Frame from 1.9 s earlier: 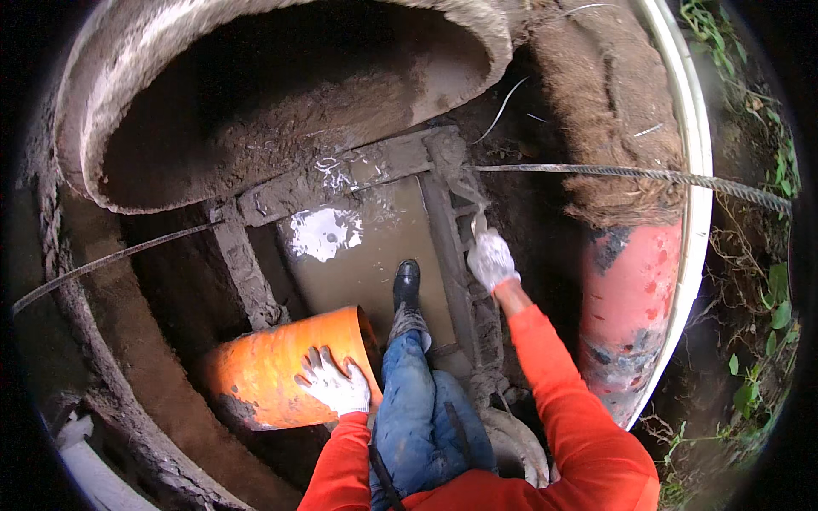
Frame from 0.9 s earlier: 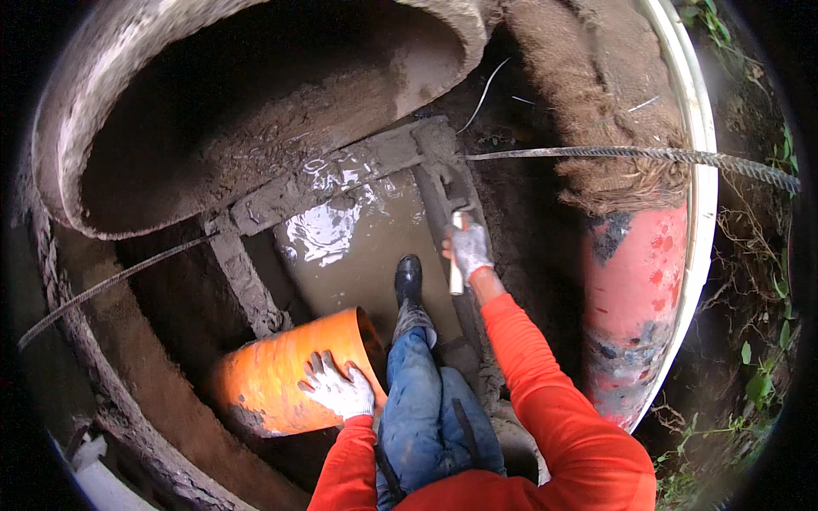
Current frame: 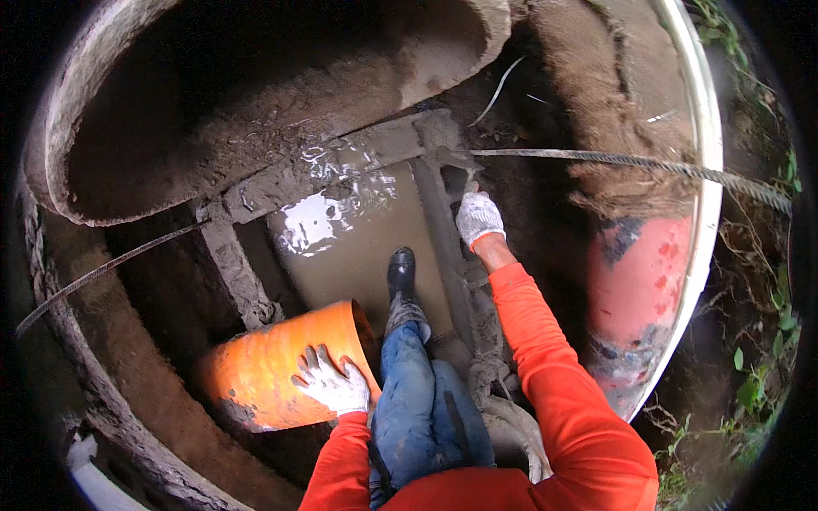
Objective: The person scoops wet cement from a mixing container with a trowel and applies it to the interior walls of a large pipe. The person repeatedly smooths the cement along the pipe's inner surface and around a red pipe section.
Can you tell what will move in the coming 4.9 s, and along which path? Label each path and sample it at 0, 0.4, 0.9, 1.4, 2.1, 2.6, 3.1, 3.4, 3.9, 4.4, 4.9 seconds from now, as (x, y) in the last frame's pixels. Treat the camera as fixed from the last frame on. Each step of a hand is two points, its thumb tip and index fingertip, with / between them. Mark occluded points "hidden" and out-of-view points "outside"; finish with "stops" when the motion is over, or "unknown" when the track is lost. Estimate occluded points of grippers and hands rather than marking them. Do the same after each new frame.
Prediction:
metal trowel with pale handle: (470, 178) (459, 162) (481, 185) (422, 212) (450, 180) (462, 208) (402, 203) (424, 158) (379, 178) (421, 179) (453, 206)
right hand: (470, 206)/(474, 189) (461, 186)/(463, 176) (483, 217)/(487, 194) (411, 223)/(414, 215) (458, 174)/(452, 177) (450, 208)/(450, 210) (413, 195)/(391, 202) (421, 153)/(403, 156) (383, 175)/(380, 179) (418, 182)/(417, 189) (455, 207)/(450, 220)

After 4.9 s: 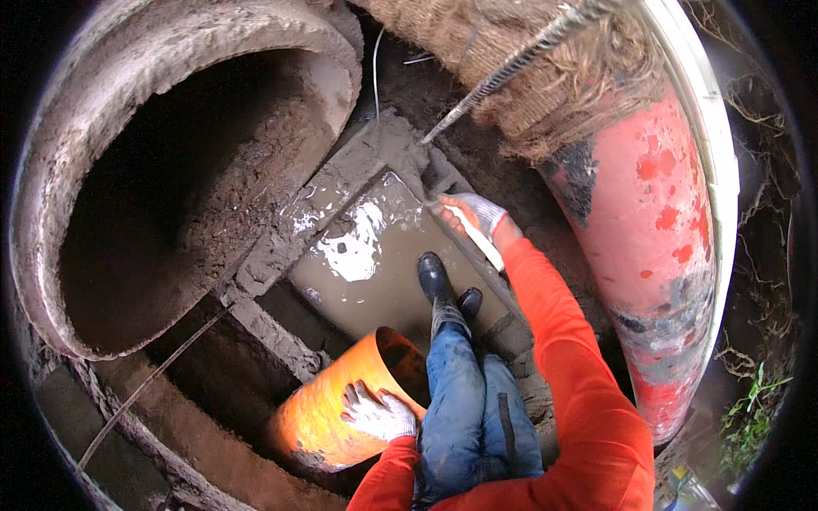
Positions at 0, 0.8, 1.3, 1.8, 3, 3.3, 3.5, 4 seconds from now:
metal trowel with pale handle: (433, 202) (465, 179) (442, 165) (443, 154) (374, 197) (385, 198) (387, 187) (384, 161)
right hand: (436, 202)/(437, 216) (471, 196)/(469, 191) (454, 177)/(450, 159) (447, 170)/(447, 158) (374, 199)/(367, 208) (392, 198)/(381, 205) (394, 187)/(374, 194) (392, 155)/(369, 160)

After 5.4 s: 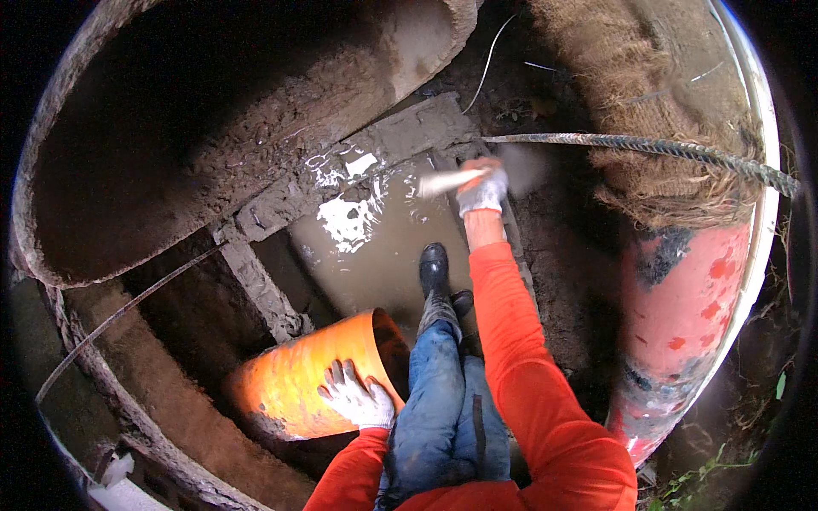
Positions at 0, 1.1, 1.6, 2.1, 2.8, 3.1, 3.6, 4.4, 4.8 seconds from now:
metal trowel with pale handle: (489, 171) (416, 239) (461, 214) (449, 280) (439, 242) (406, 222) (398, 196) (383, 227) (364, 180)
left hand: (368, 379)/(347, 365) (367, 381)/(347, 365) (365, 378)/(345, 364) (367, 377)/(347, 362) (375, 376)/(355, 363) (374, 380)/(359, 369) (376, 386)/(363, 379) (371, 380)/(355, 369) (372, 375)/(355, 365)
right hand: (502, 164)/(489, 166) (428, 226)/(420, 235) (473, 212)/(461, 222) (463, 280)/(452, 289) (445, 255)/(452, 249) (420, 223)/(422, 218) (407, 200)/(409, 197) (391, 232)/(407, 226) (372, 182)/(391, 177)

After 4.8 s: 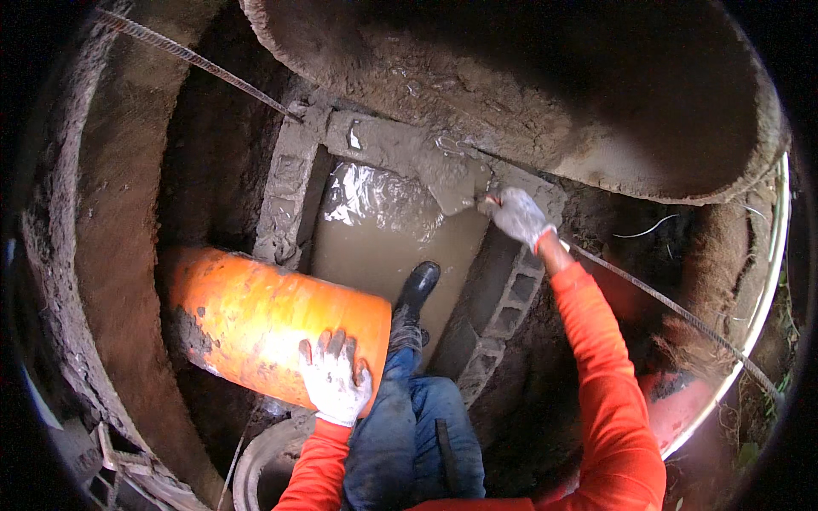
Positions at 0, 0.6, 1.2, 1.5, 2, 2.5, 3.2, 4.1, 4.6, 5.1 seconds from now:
metal trowel with pale handle: (478, 198) (486, 168) (455, 180) (503, 218) (387, 181) (491, 231) (420, 330) outside outside outside
left hand: (359, 362)/(351, 342) (360, 362)/(350, 342) (357, 361)/(350, 342) (357, 361)/(348, 343) (357, 361)/(349, 344) (359, 361)/(350, 340) (351, 358)/(345, 335) (564, 476)/(565, 469) outside outside
right hand: (486, 206)/(496, 214) (495, 177)/(503, 182) (473, 193)/(478, 194) (498, 230)/(500, 231) (370, 205)/(372, 209) (481, 240)/(476, 244) (420, 352)/(421, 348) outside outside outside

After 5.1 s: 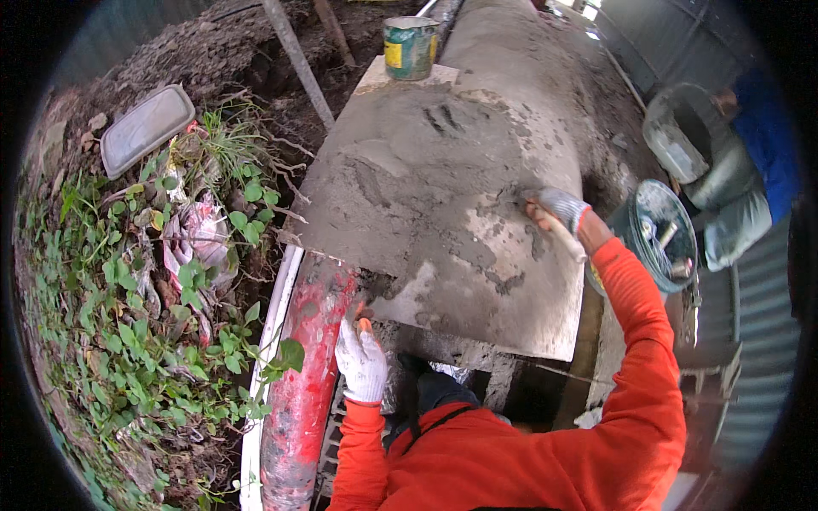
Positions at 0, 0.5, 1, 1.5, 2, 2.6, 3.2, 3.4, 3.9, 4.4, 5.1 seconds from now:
metal trowel with pale handle: (527, 199) (509, 175) (523, 142) (526, 239) (447, 438) (362, 399) (377, 408) (384, 396) (381, 357) (382, 376) (543, 253)
left hand: (364, 333)/(342, 319) (377, 309)/(355, 301) (323, 374)/(296, 357) (277, 426)/(252, 405) (284, 414)/(259, 393) (291, 422)/(263, 398) stops
right hand: (528, 201)/(530, 207) (511, 172)/(501, 176) (531, 142)/(515, 146) (542, 239)/(526, 243) (448, 442)/(444, 440) (352, 405)/(351, 402) (374, 421)/(377, 423) (383, 413)/(385, 413) (386, 378)/(387, 377) (377, 389)/(381, 387) (547, 242)/(536, 253)

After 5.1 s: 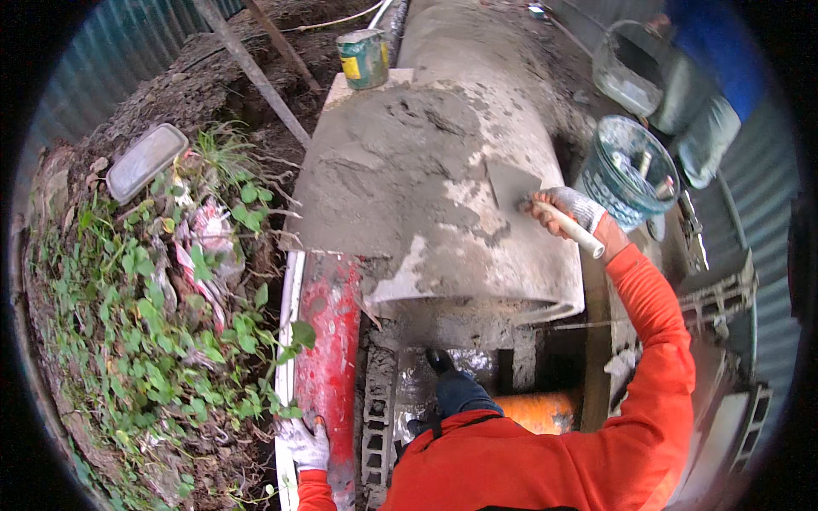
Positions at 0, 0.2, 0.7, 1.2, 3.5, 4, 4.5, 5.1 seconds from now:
metal trowel with pale handle: (528, 204) (468, 175) (432, 176) (447, 170) (403, 425) (393, 443) (387, 466) (395, 434)
left hand: (318, 423)/(290, 409) (317, 427)/(292, 419) (320, 429)/(292, 414) (320, 428)/(295, 419) (304, 467)/(284, 453) stops
right hand: (529, 194)/(521, 206) (463, 173)/(464, 179) (432, 174)/(433, 176) (456, 162)/(445, 168) (406, 436)/(411, 434) (390, 448)/(388, 448) (387, 488)/(385, 476) (395, 443)/(395, 439)

